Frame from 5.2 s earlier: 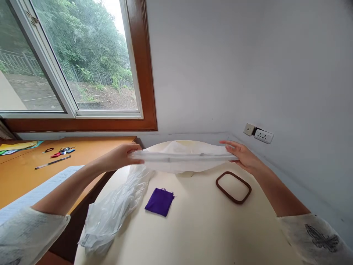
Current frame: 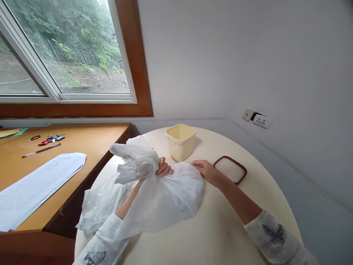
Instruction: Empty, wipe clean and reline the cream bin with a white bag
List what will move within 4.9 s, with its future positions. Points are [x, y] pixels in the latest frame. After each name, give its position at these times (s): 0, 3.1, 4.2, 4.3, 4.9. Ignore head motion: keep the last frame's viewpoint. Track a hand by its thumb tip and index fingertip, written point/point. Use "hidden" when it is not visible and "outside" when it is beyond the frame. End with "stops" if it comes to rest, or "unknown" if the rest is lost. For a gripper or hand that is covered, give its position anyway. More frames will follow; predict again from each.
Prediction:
filled white plastic bag: [165, 191] [173, 188] [184, 201] [186, 200] [180, 203]
right hand: [192, 168]/[190, 172] [181, 175]/[172, 171] [185, 165]/[183, 165] [189, 157]/[189, 159] [218, 142]/[221, 140]

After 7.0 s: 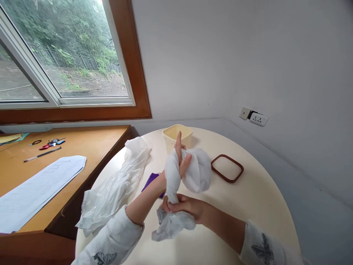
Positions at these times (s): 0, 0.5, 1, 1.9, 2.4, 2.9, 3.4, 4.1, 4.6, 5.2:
filled white plastic bag: [189, 178] [187, 225] [190, 206] [184, 202] [186, 195] [187, 197] [184, 196] [184, 197] [184, 182] [188, 183]
left hand: [190, 154]/[186, 136] [186, 190]/[195, 200] [189, 173]/[192, 182] [180, 177]/[185, 178] [184, 180]/[186, 176] [186, 181]/[184, 184] [187, 185]/[185, 186] [191, 182]/[191, 182] [185, 160]/[188, 164] [192, 175]/[194, 166]

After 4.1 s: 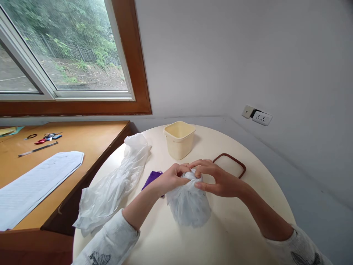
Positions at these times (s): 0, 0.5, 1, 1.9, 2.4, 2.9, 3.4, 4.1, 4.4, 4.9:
filled white plastic bag: [189, 200] [188, 183] [192, 185] [191, 191] [198, 170] [204, 153] [209, 139] stops
purple cloth: [152, 180] [152, 180] [152, 180] [152, 180] [152, 180] [152, 180] [152, 180] [157, 180] [179, 166] [170, 128]
left hand: [195, 183]/[195, 184] [189, 160]/[192, 165] [197, 177]/[198, 166] [177, 166]/[183, 162] [169, 168]/[174, 162] [171, 172]/[174, 171] [159, 167]/[160, 168] [154, 166]/[157, 166] [156, 167]/[159, 168] [159, 169]/[161, 169]
right hand: [197, 187]/[198, 183] [194, 186]/[193, 182] [195, 166]/[199, 167] [188, 183]/[183, 174] unknown

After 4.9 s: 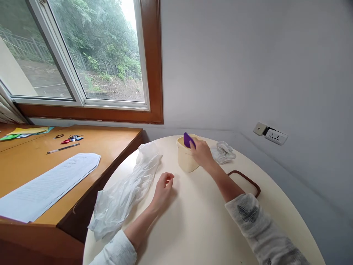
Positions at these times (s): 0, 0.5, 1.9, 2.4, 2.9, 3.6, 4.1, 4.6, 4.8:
cream plastic bin: [187, 154] [188, 157] [201, 197] [201, 193] [204, 193] [210, 199] [210, 195] [210, 178] [203, 174]
purple cloth: [189, 141] [188, 169] [190, 192] [193, 176] [197, 183] [203, 196] [219, 207] [212, 194] [206, 186]
left hand: [172, 178]/[174, 180] [170, 173]/[168, 160] [184, 212]/[186, 198] [189, 211]/[187, 198] [193, 216]/[196, 201] [199, 217]/[210, 197] [196, 215]/[210, 186] [197, 205]/[194, 170] [203, 199]/[194, 171]
right hand: [192, 142]/[189, 140] [192, 170]/[184, 166] [189, 197]/[190, 199] [197, 201]/[191, 194] [194, 208]/[192, 210] [198, 213]/[195, 210] [219, 226]/[218, 227] [215, 207]/[208, 205] [201, 196]/[200, 200]

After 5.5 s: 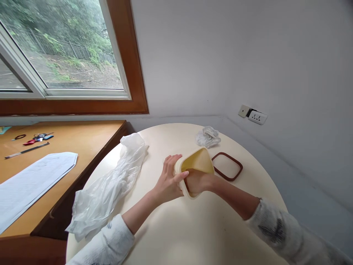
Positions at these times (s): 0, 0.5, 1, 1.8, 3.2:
cream plastic bin: [194, 171] [192, 169] [193, 161] [188, 158] [194, 169]
left hand: [192, 188]/[190, 171] [190, 186]/[187, 164] [188, 180]/[185, 150] [183, 174]/[170, 153] [185, 181]/[189, 167]
right hand: [186, 188]/[183, 188] [199, 180]/[194, 181] [201, 186]/[192, 187] [190, 178]/[186, 178] [202, 184]/[192, 182]

